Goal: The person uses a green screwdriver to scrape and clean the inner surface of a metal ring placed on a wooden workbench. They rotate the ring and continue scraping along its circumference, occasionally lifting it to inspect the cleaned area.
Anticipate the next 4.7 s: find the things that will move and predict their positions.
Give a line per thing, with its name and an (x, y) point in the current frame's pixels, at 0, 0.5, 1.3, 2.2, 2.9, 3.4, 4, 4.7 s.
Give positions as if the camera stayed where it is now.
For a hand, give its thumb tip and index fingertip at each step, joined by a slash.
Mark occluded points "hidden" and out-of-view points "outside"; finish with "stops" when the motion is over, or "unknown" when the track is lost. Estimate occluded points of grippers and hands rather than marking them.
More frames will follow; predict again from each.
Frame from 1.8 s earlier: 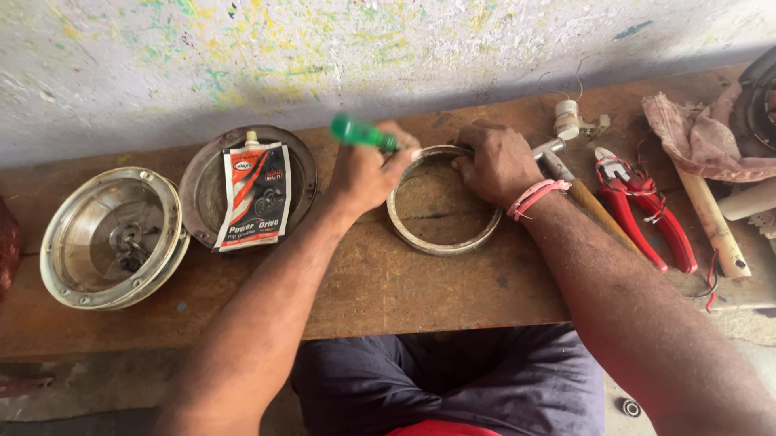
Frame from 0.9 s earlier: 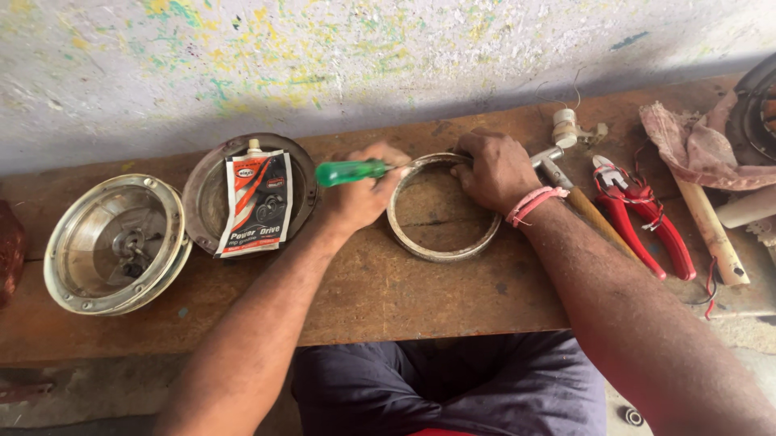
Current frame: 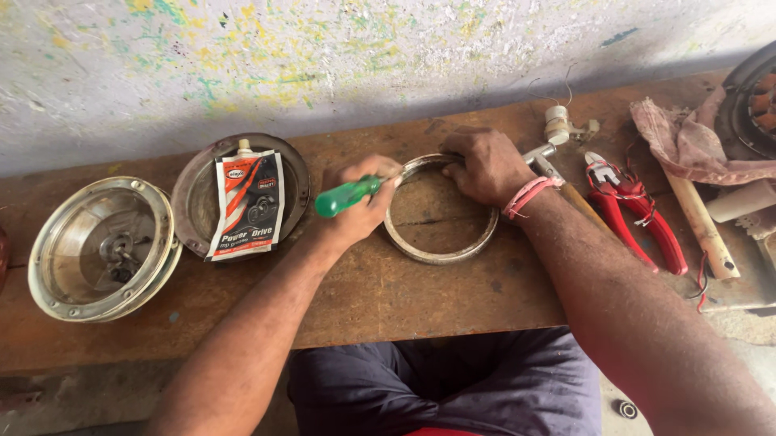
green-handled screwdriver: (365, 188) (361, 187) (381, 168) (383, 169) (422, 159) (438, 99) (521, 126) (526, 132)
left hand: (396, 176)/(394, 173) (391, 175)/(390, 172) (408, 163)/(409, 166) (410, 164)/(408, 168) (444, 158)/(440, 162) (433, 131)/(428, 127) (429, 142)/(405, 158) (410, 179)/(411, 159)
right hand: (448, 169)/(445, 151) (446, 169)/(445, 153) (446, 169)/(443, 153) (447, 170)/(447, 154) (448, 167)/(448, 151) (440, 159)/(435, 132) (493, 126)/(490, 122) (485, 139)/(491, 137)

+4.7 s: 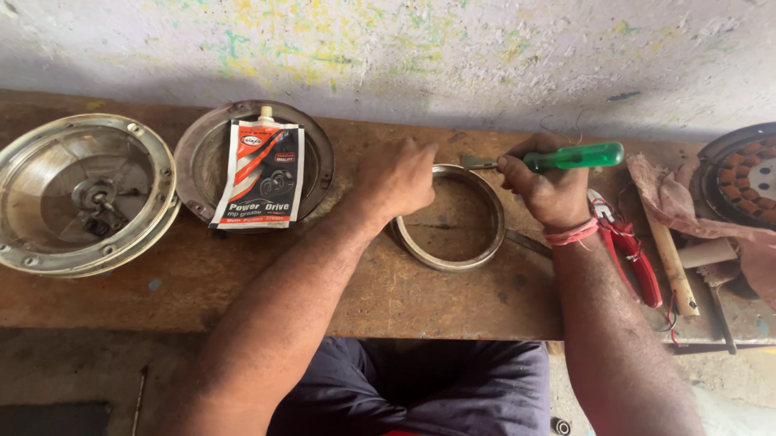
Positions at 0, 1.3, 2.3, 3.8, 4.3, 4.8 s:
green-handled screwdriver: (543, 161) (531, 170) (506, 159) (524, 151) (493, 161) (491, 164)
left hand: (418, 183)/(422, 164) (417, 201)/(416, 163) (414, 200)/(415, 166) (409, 193)/(415, 164) stops
right hand: (505, 160)/(510, 159) (493, 169)/(499, 168) (474, 156)/(482, 158) (480, 152)/(485, 155) (460, 162)/(467, 161) (456, 168)/(462, 168)

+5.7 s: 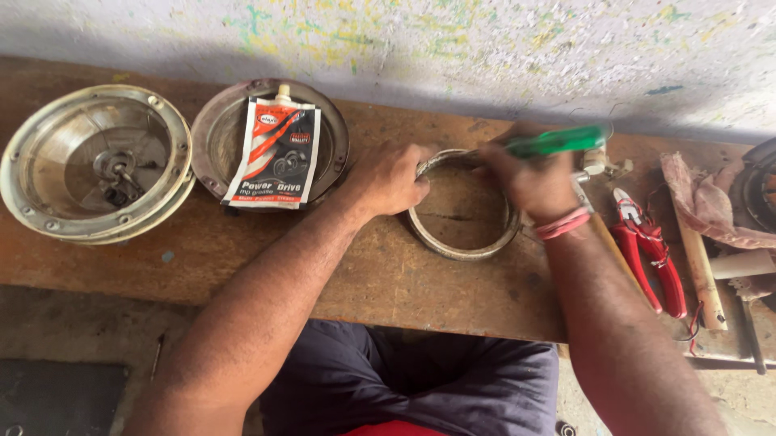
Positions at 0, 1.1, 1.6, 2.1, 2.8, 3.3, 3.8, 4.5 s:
green-handled screwdriver: (524, 147) (515, 156) (501, 154) (546, 142) (554, 150) (535, 155) (505, 153) (510, 159)
left hand: (423, 185)/(432, 154) (423, 186)/(430, 154) (422, 186)/(429, 157) (425, 185)/(434, 150) (427, 176)/(441, 133) (423, 185)/(424, 156) (419, 183)/(419, 170) (420, 183)/(423, 157)
right hand: (478, 149)/(485, 151) (476, 151)/(482, 153) (469, 158)/(475, 160) (496, 144)/(504, 148) (514, 149)/(519, 157) (487, 154)/(494, 157) (475, 155)/(481, 157) (475, 157)/(482, 160)

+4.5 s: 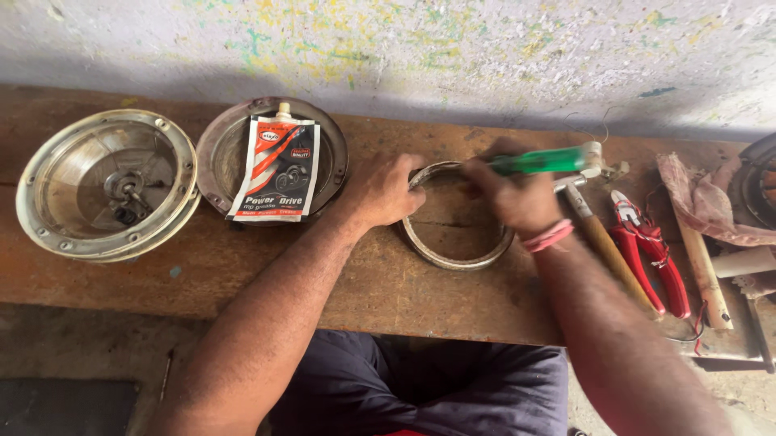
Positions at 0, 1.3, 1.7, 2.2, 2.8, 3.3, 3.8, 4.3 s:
green-handled screwdriver: (507, 165) (522, 159) (530, 163) (532, 164) (501, 168) (511, 157) (536, 146) (499, 166)
left hand: (419, 192)/(422, 166) (419, 194)/(421, 179) (417, 192)/(423, 170) (432, 177)/(437, 160) (421, 203)/(421, 172) (420, 206)/(421, 171) (422, 203)/(426, 165) (421, 207)/(419, 176)
right hand: (473, 164)/(480, 167) (473, 158)/(480, 162) (489, 162)/(497, 165) (494, 163)/(504, 167) (466, 171)/(473, 175) (477, 160)/(483, 165) (485, 151)/(493, 157) (465, 166)/(473, 170)

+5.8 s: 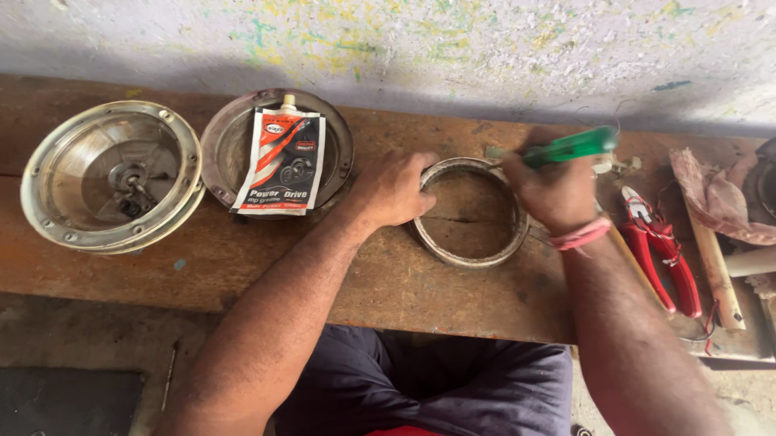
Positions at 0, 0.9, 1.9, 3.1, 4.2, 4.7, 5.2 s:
green-handled screwdriver: (541, 155) (523, 159) (577, 152) (557, 145) (579, 109) (654, 119) (552, 166)
metal ring: (469, 213) (469, 213) (467, 211) (433, 153) (461, 135) (462, 131) (482, 140)
left hand: (429, 196)/(433, 162) (428, 197)/(432, 162) (440, 192)/(435, 160) (415, 106)/(408, 143) (446, 114)/(427, 136) (454, 106)/(436, 131) (479, 143)/(469, 142)
right hand: (503, 156)/(510, 159) (494, 160)/(505, 162) (520, 139)/(519, 148) (518, 126)/(525, 131) (546, 120)/(549, 132) (591, 107)/(585, 105) (478, 174)/(485, 168)

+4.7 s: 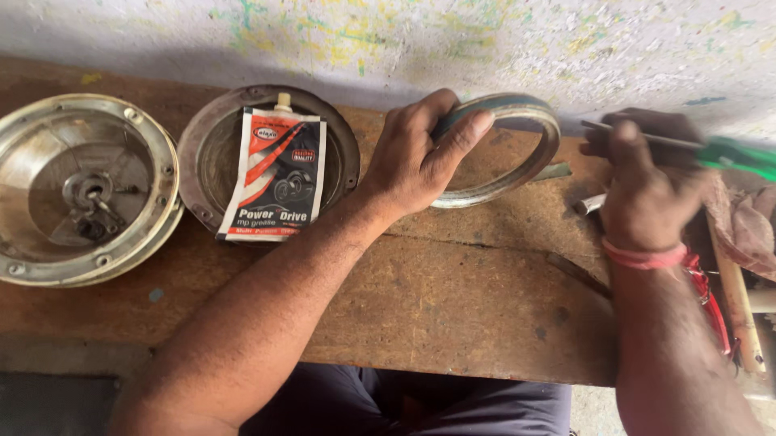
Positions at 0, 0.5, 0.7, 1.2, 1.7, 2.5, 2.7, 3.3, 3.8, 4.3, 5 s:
green-handled screwdriver: (703, 150) (578, 189) (555, 186) (556, 188) (557, 189) (560, 189) (555, 187) (551, 186) (545, 190) (556, 190) (554, 193)
metal ring: (487, 150) (512, 166) (507, 159) (510, 161) (511, 163) (511, 164) (510, 164) (509, 162) (512, 166) stops
left hand: (482, 124)/(455, 146) (512, 173)/(493, 163) (508, 162)/(488, 159) (518, 167)/(493, 154) (516, 167)/(484, 163) (515, 168)/(490, 160) (515, 165)/(485, 162) (514, 165)/(479, 162) (516, 174)/(488, 169) (514, 169)/(483, 169) (504, 170)/(478, 174)
right hand: (630, 129)/(624, 126) (495, 191)/(503, 185) (483, 188)/(486, 166) (477, 192)/(479, 176) (480, 189)/(481, 181) (479, 192)/(479, 178) (477, 188)/(478, 178) (473, 191)/(475, 170) (474, 191)/(476, 171) (472, 193)/(474, 171) (478, 195)/(484, 195)

